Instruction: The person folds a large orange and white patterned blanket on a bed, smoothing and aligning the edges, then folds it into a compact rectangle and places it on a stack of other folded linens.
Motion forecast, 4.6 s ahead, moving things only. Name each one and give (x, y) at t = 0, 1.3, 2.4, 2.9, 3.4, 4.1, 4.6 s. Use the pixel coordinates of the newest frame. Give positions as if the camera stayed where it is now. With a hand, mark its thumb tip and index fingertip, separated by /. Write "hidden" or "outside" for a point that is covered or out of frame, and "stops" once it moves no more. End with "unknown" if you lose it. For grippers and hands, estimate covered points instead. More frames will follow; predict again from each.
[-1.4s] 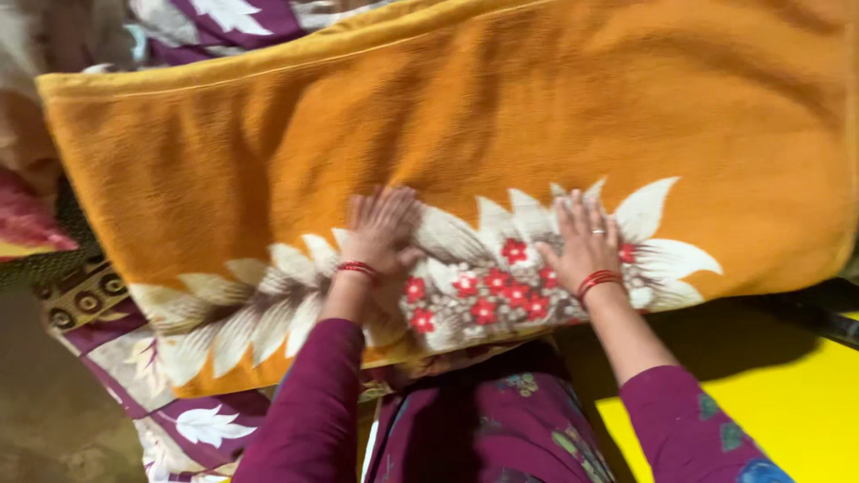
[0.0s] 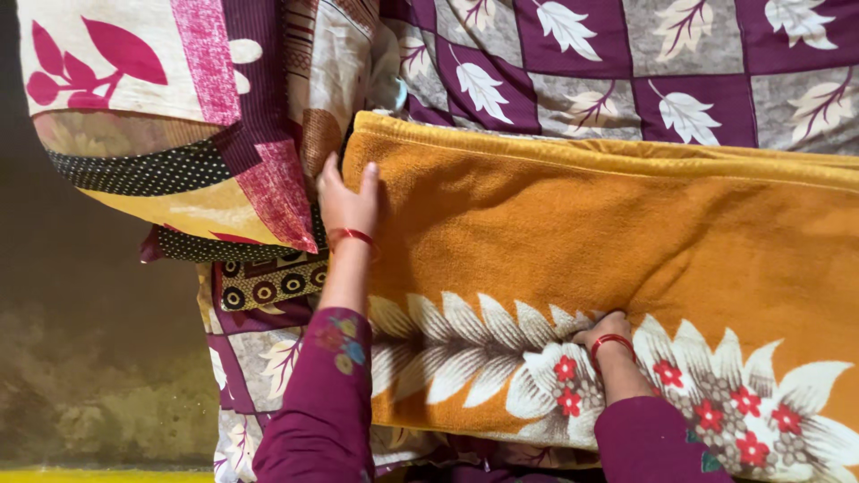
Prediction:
orange and white patterned blanket: (631, 295) (634, 292) (637, 299) (650, 299) (618, 303) (602, 296) (594, 303)
left hand: (385, 176)/(346, 159) (386, 162)/(345, 124) (361, 171)/(346, 166) (395, 148)/(384, 122) (561, 343)/(579, 304) (551, 392)/(557, 349) (472, 402)/(434, 368)
right hand: (573, 340)/(607, 322) (574, 338)/(605, 322) (571, 346)/(605, 330) (572, 348)/(601, 333) (575, 347)/(605, 335) (561, 385)/(581, 351) (619, 431)/(661, 402)

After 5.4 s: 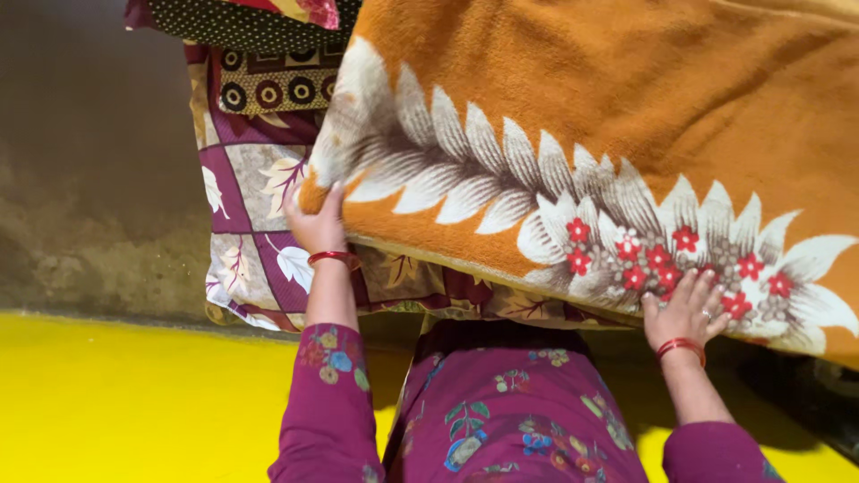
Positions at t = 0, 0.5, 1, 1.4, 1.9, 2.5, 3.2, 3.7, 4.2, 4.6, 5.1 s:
orange and white patterned blanket: (604, 141) (655, 126) (650, 167) (693, 188) (819, 209) outside outside outside outside outside outside
left hand: (347, 187)/(312, 182) (490, 240)/(460, 198) (354, 212)/(361, 214) (390, 209)/(410, 188) (588, 139)/(570, 124) outside outside (772, 356)/(799, 296) outside (788, 288)/(802, 230) (780, 281)/(775, 223)
right hand: (646, 297)/(697, 271) (555, 287)/(584, 244) (732, 293)/(794, 286) (662, 344)/(687, 302) (760, 378)/(763, 362) outside outside outside outside outside outside

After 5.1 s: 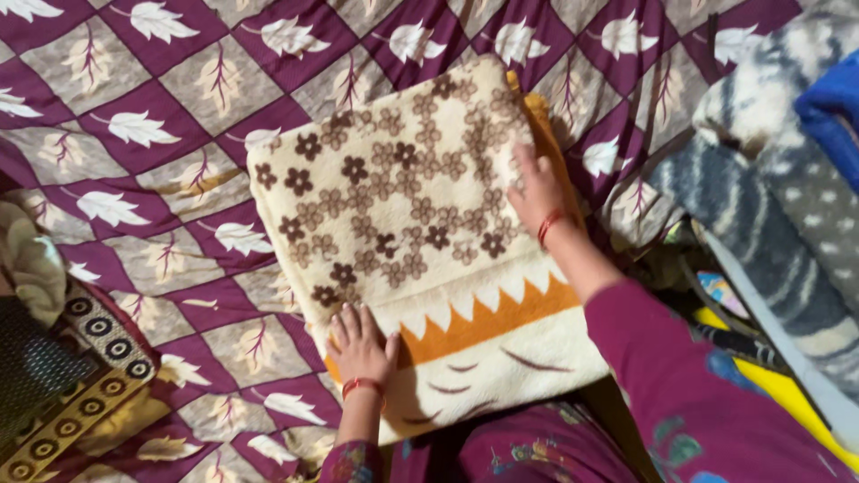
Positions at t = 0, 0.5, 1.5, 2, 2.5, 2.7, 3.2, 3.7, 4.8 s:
orange and white patterned blanket: (429, 248) (405, 260) (404, 260) (389, 257) (400, 263) (409, 269) (424, 263) (383, 243) (397, 227)
left hand: (393, 338)/(360, 305) (388, 303)/(344, 284) (226, 170)/(232, 170) (210, 142)/(215, 173) (295, 301)/(258, 306) (293, 323)/(290, 321) (287, 309)/(300, 300) (203, 324)/(181, 318) (454, 374)/(405, 325)
right hand: (512, 190)/(519, 146) (488, 194)/(494, 166) (451, 197)/(470, 156) (453, 199)/(471, 158) (448, 202)/(463, 156) (486, 221)/(515, 175) (562, 235)/(555, 234) (554, 182)/(566, 151) (569, 314)/(579, 283)

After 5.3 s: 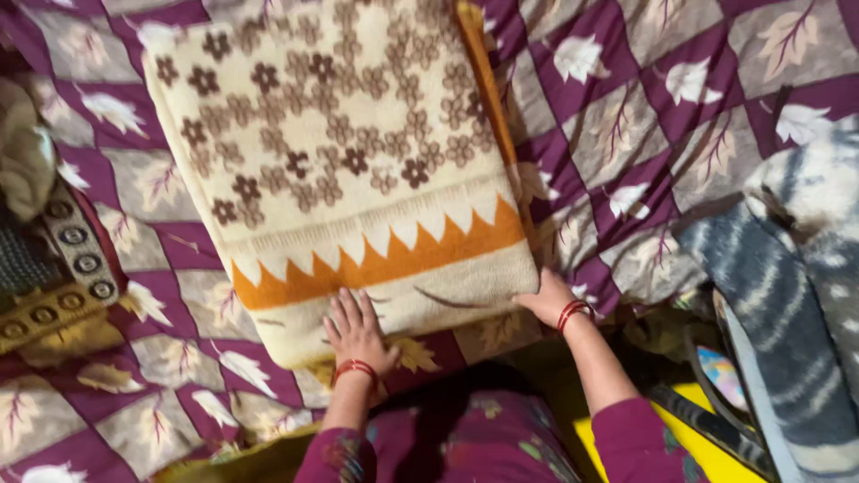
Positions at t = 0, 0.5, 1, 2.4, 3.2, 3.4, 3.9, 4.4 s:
orange and white patterned blanket: (349, 174) (348, 184) (359, 171) (368, 206) (354, 189) (361, 187) (362, 171) (363, 156)
left hand: (395, 343)/(357, 284) (358, 315)/(343, 289) (351, 293)/(321, 251) (291, 359)/(260, 312) (338, 293)/(310, 238) (342, 292)/(313, 236) (344, 283)/(316, 233) (355, 218)/(331, 188)
right hand: (515, 289)/(535, 259) (472, 156)/(456, 132) (484, 175)/(491, 148) (423, 271)/(467, 228) (351, 286)/(375, 249) (388, 305)/(414, 259) (338, 268)/(349, 216) (434, 155)/(439, 166)

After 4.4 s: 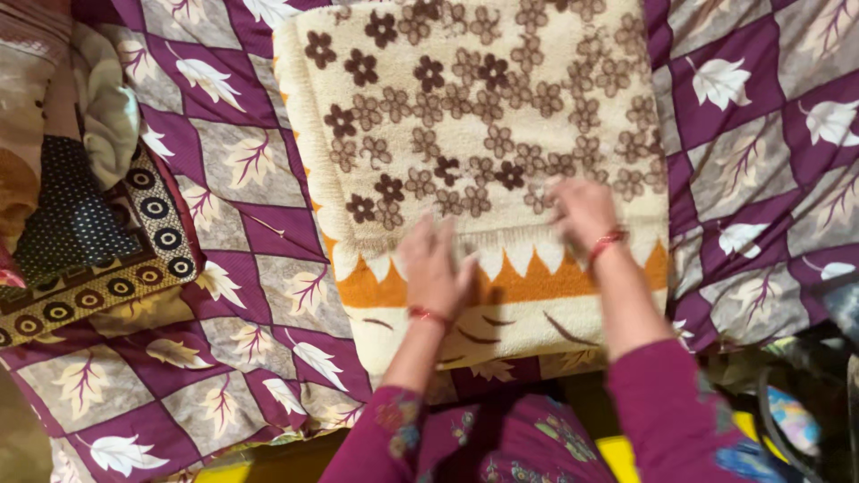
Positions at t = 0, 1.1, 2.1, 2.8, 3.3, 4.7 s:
orange and white patterned blanket: (483, 181) (486, 192) (470, 174) (464, 171) (475, 166) (481, 186)
left hand: (475, 257)/(451, 220) (346, 108)/(292, 84) (426, 210)/(381, 182) (423, 208)/(377, 177) (421, 194)/(373, 162) (381, 329)/(334, 299)
right hand: (562, 185)/(564, 196) (526, 195)/(524, 208) (530, 36)/outside (607, 80)/(646, 48) (586, 188)/(631, 147) (654, 291)/(696, 295)

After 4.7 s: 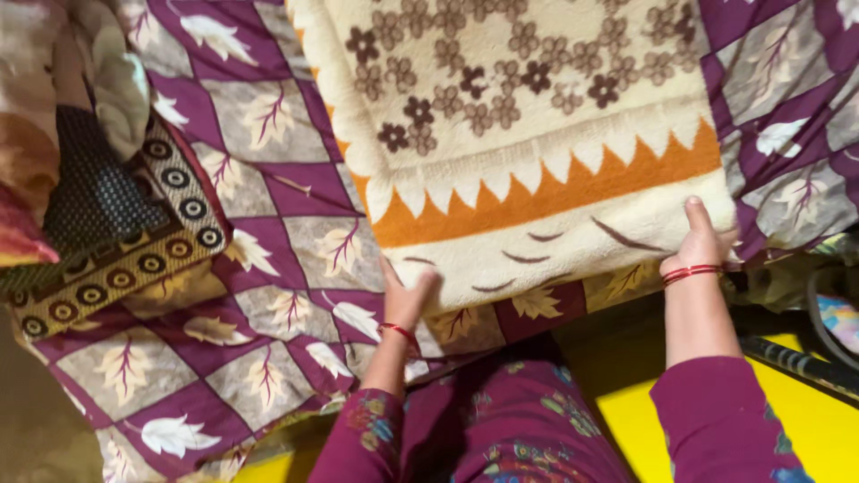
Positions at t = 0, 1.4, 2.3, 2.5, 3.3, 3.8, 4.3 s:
orange and white patterned blanket: (517, 114) (520, 106) outside hidden (496, 143) (478, 143) (494, 164)
left hand: (429, 272)/(375, 253) (393, 254)/(419, 243) (535, 256)/(419, 126) unknown
right hand: (703, 197)/(745, 199) (470, 345)/(498, 285) unknown

